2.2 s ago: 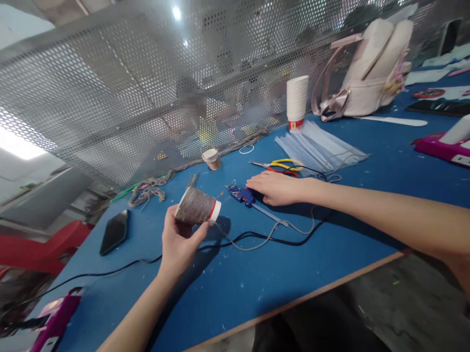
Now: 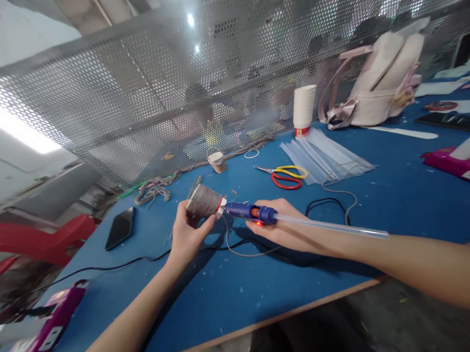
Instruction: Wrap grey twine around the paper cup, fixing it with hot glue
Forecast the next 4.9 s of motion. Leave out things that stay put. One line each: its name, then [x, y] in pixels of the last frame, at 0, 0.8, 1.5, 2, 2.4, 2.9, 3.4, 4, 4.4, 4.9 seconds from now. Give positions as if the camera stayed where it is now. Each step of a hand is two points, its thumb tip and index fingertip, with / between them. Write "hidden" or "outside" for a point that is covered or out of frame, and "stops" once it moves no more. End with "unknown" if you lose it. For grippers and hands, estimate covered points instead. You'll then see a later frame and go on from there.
twine-wrapped paper cup: [206, 202] [207, 203] [206, 206] [206, 207] [204, 209] [204, 210] [201, 211] [200, 210] [201, 211] [211, 218]
blue hot glue gun: [253, 212] [251, 222] [253, 217] [256, 213] [258, 210] [258, 205] [260, 201] [251, 199] [264, 196] [264, 196]
left hand: [217, 217]/[199, 207] [217, 217]/[201, 209] [217, 220]/[199, 209] [216, 222]/[199, 209] [213, 225]/[197, 211] [211, 229]/[195, 214] [206, 230]/[193, 211] [210, 228]/[192, 217] [209, 230]/[191, 224] [220, 230]/[206, 228]
right hand: [249, 224]/[258, 226] [251, 234]/[257, 232] [253, 229]/[260, 231] [252, 226]/[259, 227] [254, 225]/[263, 226] [257, 224]/[267, 226] [257, 215]/[266, 217] [259, 201]/[243, 199] [216, 239]/[220, 228] [229, 224]/[230, 228]

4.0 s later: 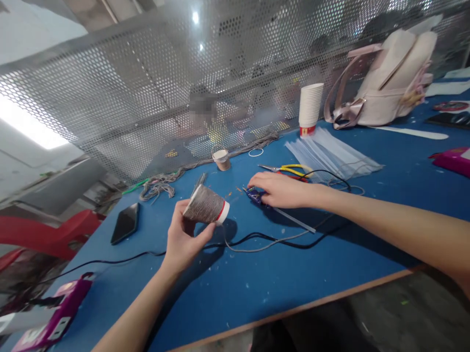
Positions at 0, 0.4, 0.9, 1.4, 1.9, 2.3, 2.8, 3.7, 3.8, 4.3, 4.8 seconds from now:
twine-wrapped paper cup: [206, 205] [206, 207] [216, 214] [218, 216] [218, 216] [218, 216] [218, 217] [218, 222] [219, 223] [222, 221] [222, 212]
blue hot glue gun: [256, 196] [269, 193] stops
loose grey twine strand: [253, 250] [250, 255] [257, 243] [257, 244] [258, 244] [259, 241] [261, 241] [261, 243] [334, 212] stops
left hand: [216, 224]/[198, 212] [215, 226]/[196, 219] [225, 226]/[212, 224] [226, 228]/[215, 224] [226, 227]/[214, 225] [223, 225]/[214, 223] [216, 223]/[213, 222] [202, 217]/[209, 224] [198, 214]/[209, 229] [208, 215]/[216, 204] [229, 224]/[214, 193]
right hand: [264, 198]/[248, 196] [222, 234]/[226, 224] [234, 220]/[235, 224] [234, 220]/[239, 224] [236, 220]/[239, 224] [236, 219]/[240, 222] [239, 218]/[241, 222] [234, 225]/[233, 213] [235, 228]/[226, 204] [235, 233]/[216, 213] [234, 228]/[214, 207]

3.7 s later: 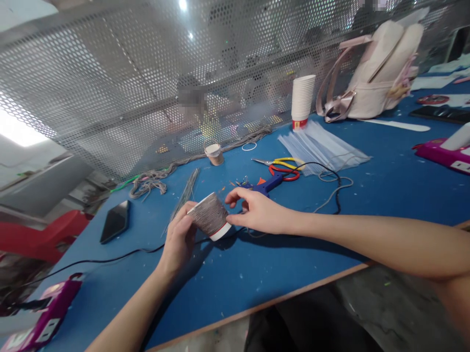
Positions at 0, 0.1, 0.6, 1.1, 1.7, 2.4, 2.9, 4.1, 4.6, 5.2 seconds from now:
twine-wrapped paper cup: [211, 216] [212, 217] [215, 216] [214, 207] [203, 200] [220, 203] [214, 205] [219, 204] [203, 196] [206, 185]
loose grey twine strand: [254, 236] [324, 202] [324, 202] [324, 202] [324, 202] [324, 202] [324, 202] [324, 202] [223, 211] [229, 224]
left hand: [194, 211]/[202, 219] [189, 209]/[201, 224] [200, 210]/[209, 198] [222, 218]/[207, 188] [200, 218]/[191, 185] [223, 215]/[212, 189] [203, 220]/[196, 191] [220, 225]/[212, 201] [210, 211]/[195, 198] [212, 198]/[197, 185]
right hand: [227, 219]/[226, 207] [228, 222]/[218, 199] [229, 227]/[209, 207] [227, 222]/[206, 202] [210, 226]/[211, 192] [222, 220]/[223, 197] [219, 221]/[221, 198] [221, 223]/[223, 196] [227, 217]/[226, 207] [247, 252]/[240, 243]

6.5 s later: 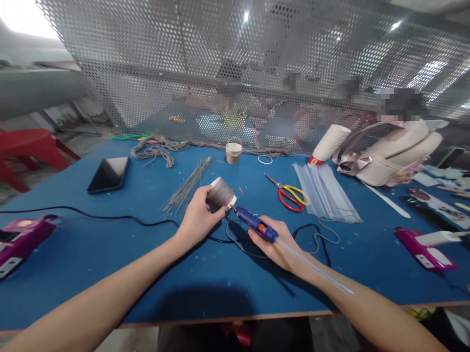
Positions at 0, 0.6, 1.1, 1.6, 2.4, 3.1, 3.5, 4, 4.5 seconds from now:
blue hot glue gun: [256, 223] [252, 224] [250, 226] [251, 228] [257, 222] [262, 219] [260, 222] [256, 229] [265, 219]
right hand: [251, 230]/[260, 236] [250, 233]/[255, 237] [250, 233]/[255, 238] [251, 234]/[257, 240] [253, 232]/[262, 237] [257, 226]/[270, 234] [257, 228]/[269, 235] [253, 236]/[261, 241] [259, 226]/[271, 234]

